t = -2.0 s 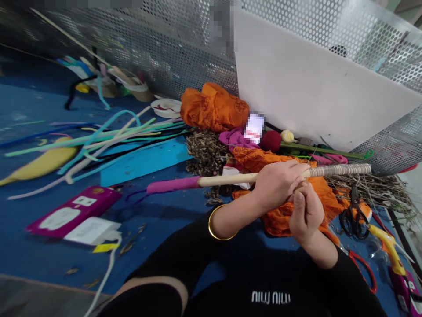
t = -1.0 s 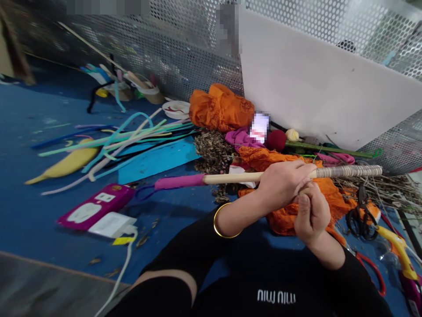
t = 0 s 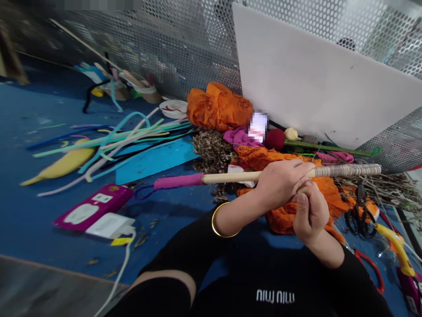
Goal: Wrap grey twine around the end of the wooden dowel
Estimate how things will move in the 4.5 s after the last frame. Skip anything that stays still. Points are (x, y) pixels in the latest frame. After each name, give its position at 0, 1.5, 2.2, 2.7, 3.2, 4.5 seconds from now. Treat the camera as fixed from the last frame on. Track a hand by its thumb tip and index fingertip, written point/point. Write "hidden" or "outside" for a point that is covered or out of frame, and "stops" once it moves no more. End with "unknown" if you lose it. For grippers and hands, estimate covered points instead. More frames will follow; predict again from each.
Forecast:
wooden dowel with magenta-wrapped end: (260, 176) (250, 174) (245, 176) (241, 175) (243, 173) (249, 166)
left hand: (306, 175)/(310, 170) (297, 168)/(300, 164) (298, 173)/(299, 169) (295, 178)/(300, 175) (306, 178)/(311, 174) (296, 176)/(306, 169)
right hand: (301, 195)/(292, 205) (341, 186)/(325, 195) (340, 182)/(326, 190) (327, 171)/(320, 183) (326, 167)/(322, 179) (354, 155)/(354, 167)

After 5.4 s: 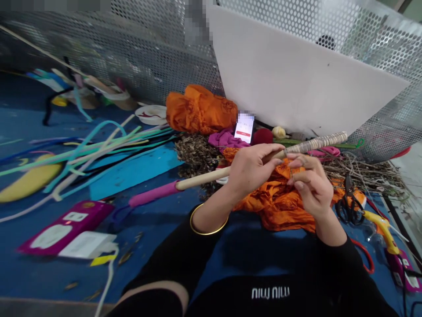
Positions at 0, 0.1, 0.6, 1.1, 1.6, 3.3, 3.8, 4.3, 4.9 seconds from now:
wooden dowel with magenta-wrapped end: (241, 167) (241, 170) (246, 169) (234, 172) (235, 176) (248, 132) (237, 140) (242, 147) (239, 165)
grey twine: (295, 153) (296, 156) (299, 160) (300, 162) (302, 170) (284, 134) (288, 136) (293, 144) (297, 149)
left hand: (279, 159)/(285, 149) (282, 160)/(287, 152) (282, 162)/(287, 155) (283, 164)/(287, 160) (285, 173)/(290, 171) (257, 133)/(258, 124) (254, 132)/(256, 122) (262, 139)/(264, 130) (276, 152)/(283, 144)
right hand: (296, 181)/(288, 186) (296, 187)/(287, 194) (285, 185)/(283, 197) (305, 175)/(297, 184) (310, 168)/(303, 178) (323, 158)/(329, 164) outside unknown

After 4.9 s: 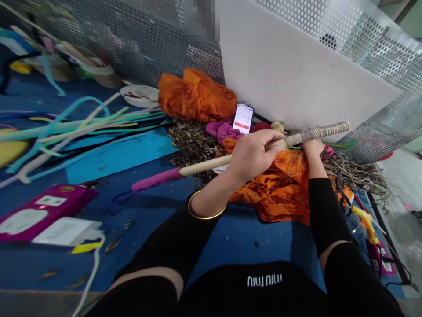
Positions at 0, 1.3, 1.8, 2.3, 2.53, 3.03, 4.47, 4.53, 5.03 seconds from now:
wooden dowel with magenta-wrapped end: (241, 155) (245, 154) (245, 150) (241, 147) (240, 158) (244, 162) (277, 174) (276, 172) (275, 171)
grey twine: (293, 145) (287, 146) (318, 122) (300, 183) (302, 159) (297, 168) (302, 169) (302, 170) (308, 182)
left hand: (279, 146)/(285, 138) (276, 144)/(280, 137) (274, 139)/(278, 130) (275, 137)/(276, 130) (279, 147)/(280, 138) (278, 153)/(278, 144) (298, 174)/(299, 164) (298, 173)/(297, 162) (304, 171)/(299, 163)
right hand: (306, 138)/(307, 140) (291, 140)/(295, 144) (393, 91)/(370, 100) (357, 162)/(347, 168) (343, 164)/(346, 177) (349, 165)/(350, 158) (296, 175)/(291, 181) (305, 177)/(297, 184) (329, 210)/(307, 214)

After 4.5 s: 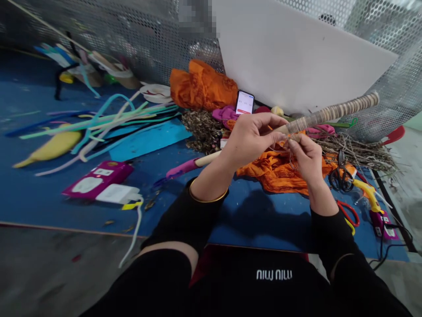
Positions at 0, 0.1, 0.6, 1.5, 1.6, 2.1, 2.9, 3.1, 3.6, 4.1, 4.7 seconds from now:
wooden dowel with magenta-wrapped end: (270, 137) (270, 135) (270, 137) (254, 145) (249, 146) (228, 146) (212, 142) (209, 138) (238, 136) (255, 136) (253, 143)
grey twine: (294, 134) (294, 133) (294, 135) (297, 142) (298, 139) (296, 146) (303, 146) (303, 144) (303, 140) (294, 132) (296, 137)
left hand: (288, 134)/(290, 127) (288, 133)/(288, 126) (294, 133)/(292, 129) (284, 142)/(294, 136) (283, 142)/(292, 137) (288, 145)/(295, 142) (291, 145)/(296, 142) (288, 143)/(293, 141) (283, 141)/(292, 134) (282, 133)/(290, 125) (286, 138)/(294, 127)
right hand: (289, 138)/(285, 147) (296, 138)/(291, 148) (313, 154)/(297, 165) (301, 146)/(291, 160) (303, 147)/(293, 159) (311, 142)/(302, 152) (306, 138)/(301, 152) (318, 134)/(312, 145) (348, 125)/(345, 135) (287, 142)/(283, 144) (304, 145)/(294, 158)

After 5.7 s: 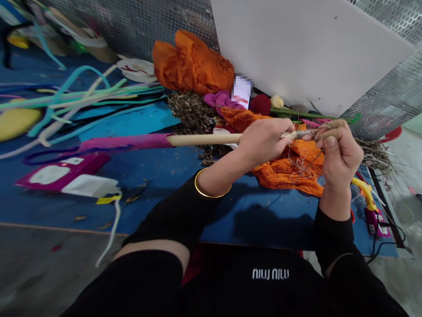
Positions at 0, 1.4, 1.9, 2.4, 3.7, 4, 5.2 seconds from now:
wooden dowel with magenta-wrapped end: (218, 139) (202, 126) (247, 130) (256, 129) (232, 138) (229, 137) (222, 123)
grey twine: (303, 139) (307, 137) (301, 131) (296, 129) (299, 135) stops
left hand: (289, 137)/(291, 135) (286, 133)/(292, 129) (285, 132)/(292, 126) (289, 124)/(293, 120) (288, 134)/(289, 130) (289, 138)/(292, 133) (282, 136)/(290, 130)
right hand: (329, 136)/(316, 149) (352, 122)/(340, 137) (315, 127)/(312, 135) (304, 147)/(293, 151) (320, 133)/(312, 149) (315, 135)/(309, 148) (369, 121)/(365, 132)

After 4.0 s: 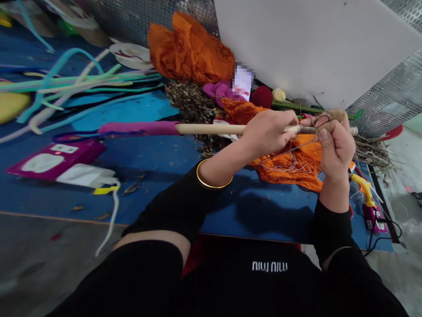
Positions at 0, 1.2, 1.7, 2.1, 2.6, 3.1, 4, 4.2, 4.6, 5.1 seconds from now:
wooden dowel with magenta-wrapped end: (229, 129) (223, 114) (253, 120) (259, 121) (265, 128) (270, 130) (246, 126) (237, 126) (230, 127) (223, 121)
grey twine: (306, 132) (304, 130) (301, 123) (302, 119) (305, 127) (308, 127) (304, 124) (304, 122) (307, 126) (307, 131)
left hand: (291, 132)/(294, 127) (285, 129)/(293, 124) (286, 123)/(294, 116) (294, 118)/(296, 117) (295, 129)/(297, 121) (295, 127)/(300, 124) (289, 123)/(298, 120) (289, 122)/(296, 120) (291, 127)/(296, 129) (291, 133)/(301, 126)
right hand: (320, 129)/(312, 142) (374, 117)/(369, 128) (290, 135)/(286, 127) (315, 141)/(297, 148) (309, 132)/(298, 149) (324, 124)/(310, 139) (319, 129)/(303, 141) (322, 128)/(309, 136) (323, 135)/(308, 140) (317, 124)/(308, 134)

